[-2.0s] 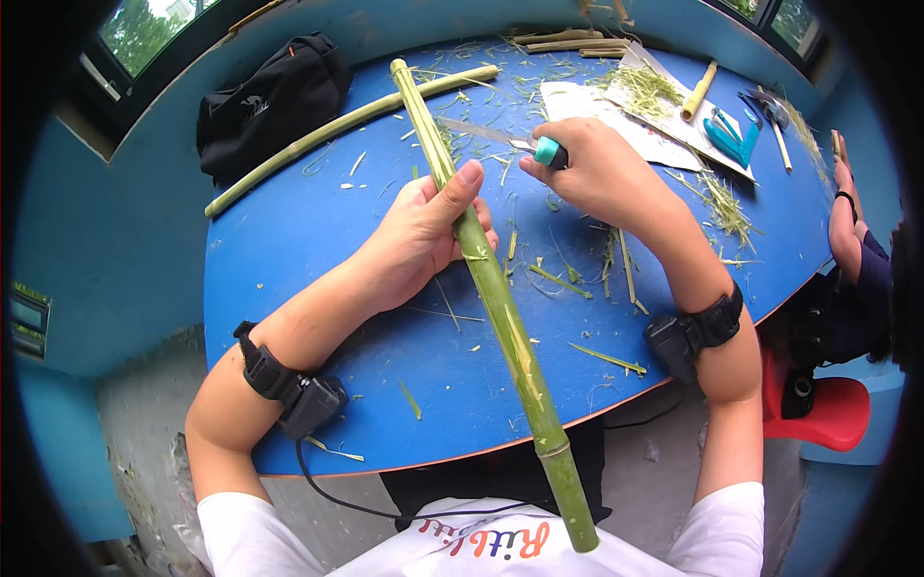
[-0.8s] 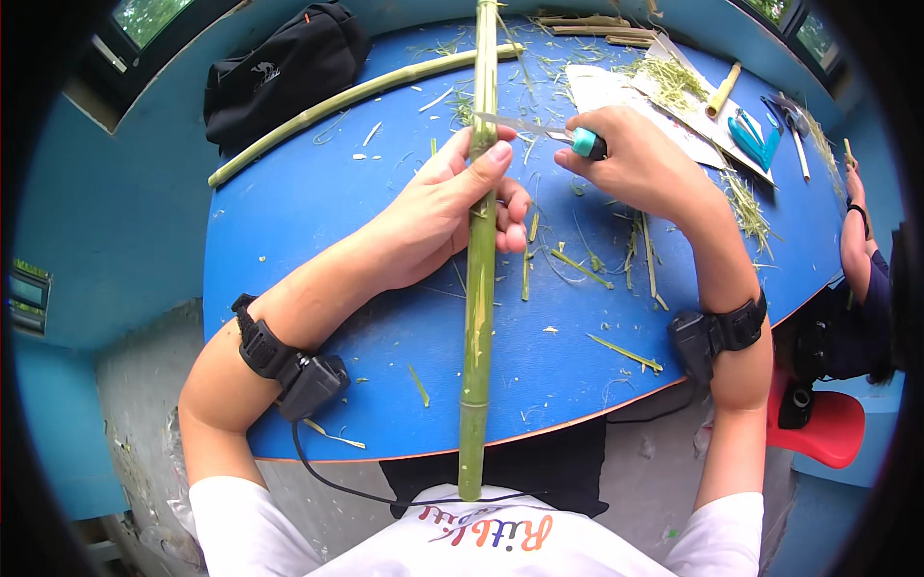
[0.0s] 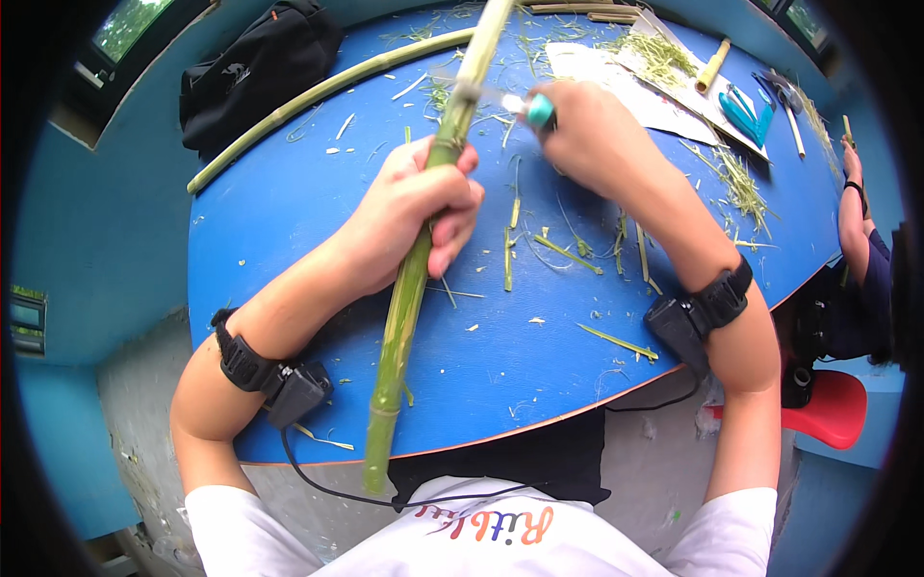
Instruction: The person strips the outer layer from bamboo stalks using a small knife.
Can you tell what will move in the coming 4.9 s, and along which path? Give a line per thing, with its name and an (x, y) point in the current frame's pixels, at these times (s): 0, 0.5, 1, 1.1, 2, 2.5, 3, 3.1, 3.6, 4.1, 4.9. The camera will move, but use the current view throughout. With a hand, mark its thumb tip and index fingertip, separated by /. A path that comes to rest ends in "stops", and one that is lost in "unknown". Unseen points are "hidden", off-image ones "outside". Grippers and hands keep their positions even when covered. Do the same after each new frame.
partly peeled green bamboo stalk: (430, 209) (409, 207) (416, 211) (408, 208) (413, 211) (424, 206) (405, 210) (421, 202) (415, 211) (403, 228) (411, 223)
knife with teal and black handle: (531, 108) (564, 120) (555, 131) (542, 120) (523, 99) (566, 54) (501, 96) (516, 117) (505, 124) (504, 83) (500, 135)
left hand: (482, 193)/(470, 183) (461, 159)/(457, 150) (466, 165)/(462, 154) (457, 168)/(450, 155) (467, 170)/(457, 159) (471, 169)/(463, 155) (461, 159)/(457, 145) (467, 160)/(460, 148) (463, 170)/(459, 155) (458, 193)/(456, 174) (469, 174)/(467, 159)
right hand: (555, 117)/(554, 112) (553, 140)/(576, 128) (559, 138)/(563, 127) (558, 132)/(558, 125) (489, 120)/(531, 115) (539, 66)/(535, 74) (517, 134)/(536, 126) (520, 144)/(537, 132) (529, 137)/(537, 131) (539, 101)/(543, 97) (529, 150)/(541, 148)

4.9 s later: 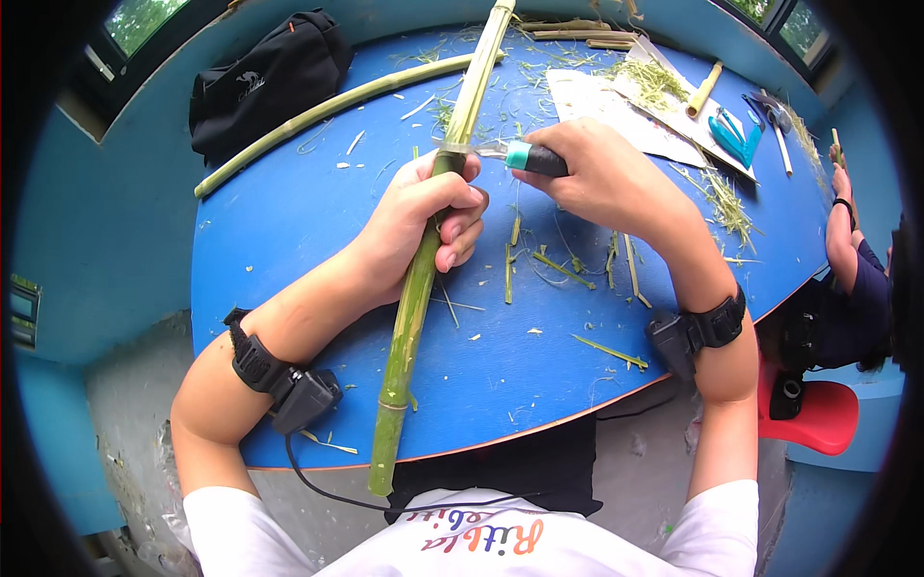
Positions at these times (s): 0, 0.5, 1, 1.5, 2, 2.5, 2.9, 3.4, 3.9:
partly peeled green bamboo stalk: (432, 235) (444, 241) (448, 217) (471, 181) (445, 147) (426, 177) (403, 158) (411, 172) (407, 177)
knife with teal and black handle: (520, 154) (572, 89) (550, 125) (568, 107) (548, 75) (508, 134) (482, 136) (475, 144) (465, 110)
left hand: (492, 190)/(491, 175) (501, 207)/(501, 189) (491, 163)/(504, 166) (466, 127)/(493, 122) (445, 105)/(459, 120) (424, 169)/(456, 166) (439, 159)/(436, 147) (461, 194)/(439, 180) (451, 197)/(420, 198)
right hand: (548, 170)/(559, 169) (579, 108)/(588, 112) (551, 145)/(579, 152) (557, 126)/(594, 138) (533, 93)/(570, 106) (509, 159)/(540, 155) (484, 160)/(511, 153) (498, 158)/(506, 156) (508, 127)/(504, 119)

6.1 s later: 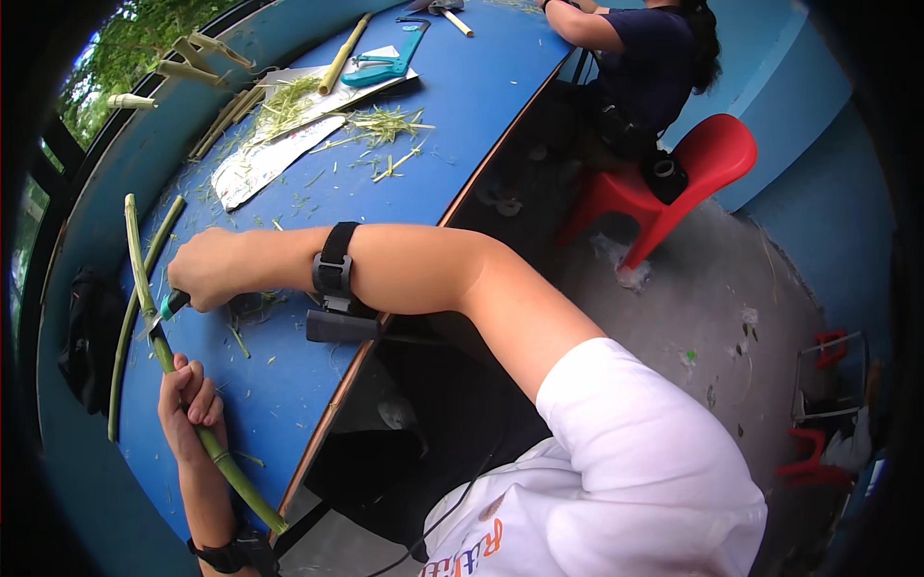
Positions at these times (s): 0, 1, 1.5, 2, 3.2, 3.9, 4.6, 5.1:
partly peeled green bamboo stalk: (167, 364) (167, 367) (267, 432) (274, 342) (227, 343) (211, 374) (209, 360) (217, 342)
knife with teal and black handle: (169, 306) (171, 327) (187, 298) (212, 259) (270, 307) (245, 356) (238, 312) (233, 269)
left hand: (184, 362)/(181, 364) (181, 360)/(180, 361) (174, 277)/(167, 301) (192, 269)/(203, 247) (264, 346)/(255, 354) (248, 380)/(238, 381) (241, 359)/(232, 366) (250, 338)/(237, 346)
right hand: (205, 304)/(202, 296) (203, 326)/(204, 312) unknown

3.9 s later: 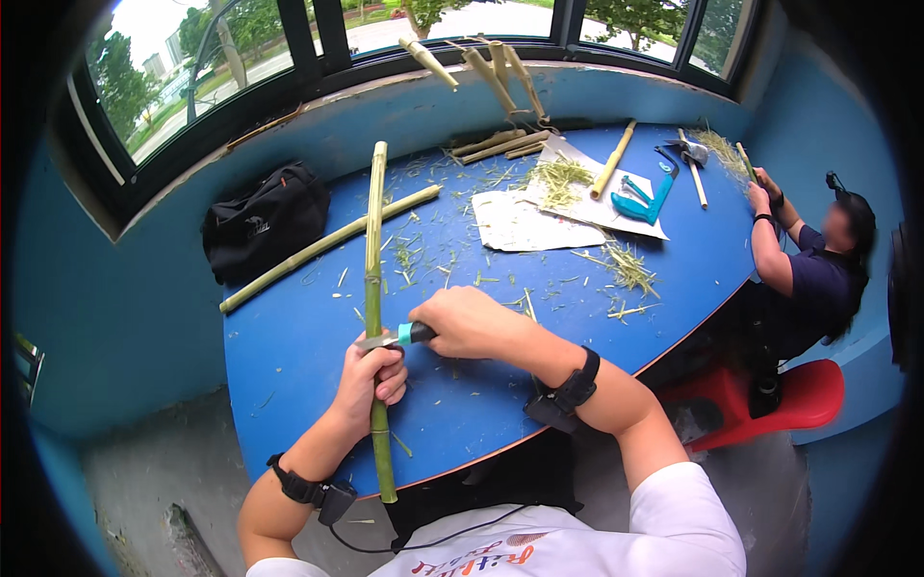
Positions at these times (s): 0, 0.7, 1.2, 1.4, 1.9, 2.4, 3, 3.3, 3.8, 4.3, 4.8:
partly peeled green bamboo stalk: (374, 329) (382, 319) (404, 314) (409, 302) (450, 259) (507, 200) (421, 319) (408, 324) (391, 320) (396, 311) (424, 309)
knife with teal and black handle: (406, 333) (419, 296) (441, 263) (454, 246) (492, 203) (512, 182) (466, 268) (455, 266) (449, 288) (449, 283) (471, 280)
left hand: (405, 356)/(393, 350) (413, 339)/(399, 337) (436, 331)/(419, 329) (444, 317)/(425, 317) (481, 275)/(474, 285) (527, 162)/(526, 168) (453, 315)/(440, 322) (439, 337)/(427, 334) (427, 332)/(412, 330) (429, 329)/(418, 322) (459, 326)/(444, 319)
right hand: (439, 339)/(431, 333) (449, 302)/(441, 294) (457, 281)/(453, 270) (472, 273)/(467, 262) (502, 230)/(493, 220) (518, 210)/(507, 198) (505, 235)/(507, 225) (500, 249)/(505, 240) (497, 272)/(503, 263) (503, 284)/(510, 278) (472, 289)/(485, 280)

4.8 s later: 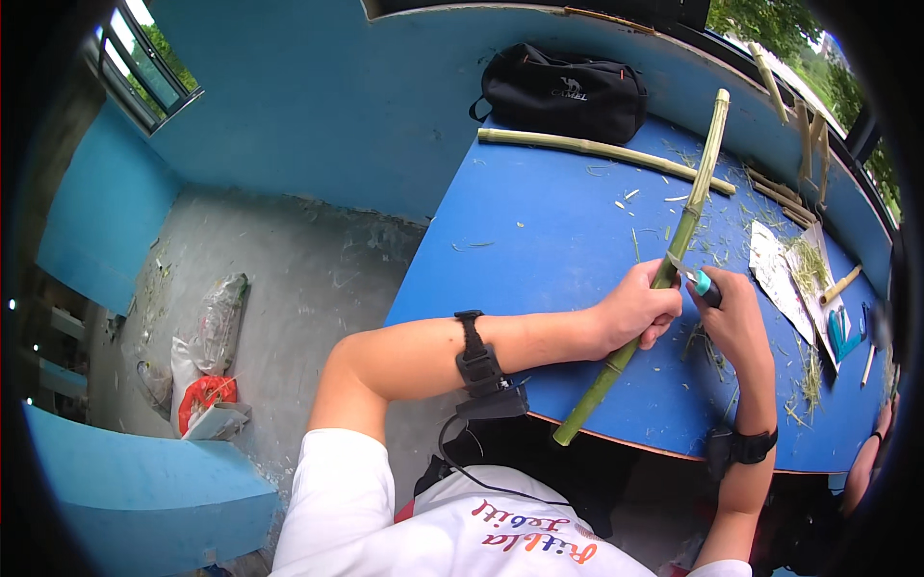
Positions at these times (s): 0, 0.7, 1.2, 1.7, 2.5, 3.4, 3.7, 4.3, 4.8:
partly peeled green bamboo stalk: (666, 274) (675, 268) (687, 265) (683, 250) (709, 263) (712, 290) (689, 290) (686, 313) (671, 299)
knife with teal and black handle: (700, 281) (719, 251) (724, 255) (721, 265) (759, 247) (768, 241) (739, 252) (766, 249) (740, 262)
left hand: (683, 311)/(674, 295) (687, 314)/(676, 301) (693, 301)/(696, 286) (699, 279)/(697, 273) (714, 304)/(708, 296) (728, 304)/(722, 317) (713, 296)/(704, 304) (714, 291)/(694, 328) (696, 274)/(682, 312)
right hand: (697, 289)/(708, 291) (726, 261)/(733, 257) (720, 256)/(728, 246) (719, 272)/(728, 255) (746, 239)/(753, 252) (773, 244)/(775, 245) (734, 262)/(742, 267) (755, 250)/(769, 272) (733, 264)/(748, 275)

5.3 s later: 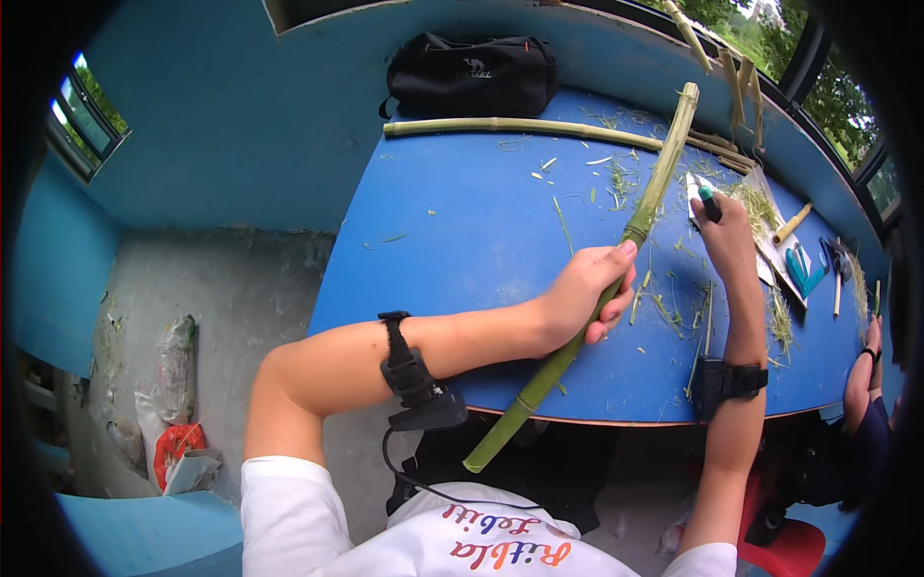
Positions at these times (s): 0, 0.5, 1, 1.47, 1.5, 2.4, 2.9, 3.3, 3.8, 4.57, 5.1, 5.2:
partly peeled green bamboo stalk: (608, 284) (573, 255) (584, 277) (582, 266) (580, 265) (571, 269) (558, 266) (551, 258) (564, 270) (562, 266) (573, 167) (571, 168)
knife with teal and black handle: (706, 195) (637, 213) (692, 183) (646, 219) (644, 219) (654, 204) (645, 186) (615, 205) (644, 188) (610, 206) (613, 142) (613, 141)
left hand: (636, 244)/(627, 292) (615, 255)/(596, 265) (621, 296)/(594, 290) (610, 292)/(588, 279) (609, 293)/(588, 278) (598, 298)/(586, 278) (580, 296)/(572, 276) (575, 284)/(565, 265) (582, 310)/(575, 288) (583, 297)/(574, 281) (603, 193)/(587, 180) (603, 206)/(584, 192)
right hand: (696, 198)/(713, 215) (672, 220)/(688, 236) (668, 205)/(682, 216) (644, 215)/(653, 221) (645, 217)/(654, 222) (647, 221)/(654, 224) (657, 206)/(657, 204) (624, 226)/(629, 224) (651, 219)/(653, 215) (618, 224)/(631, 227) (625, 165)/(627, 161) (635, 166)/(634, 159)

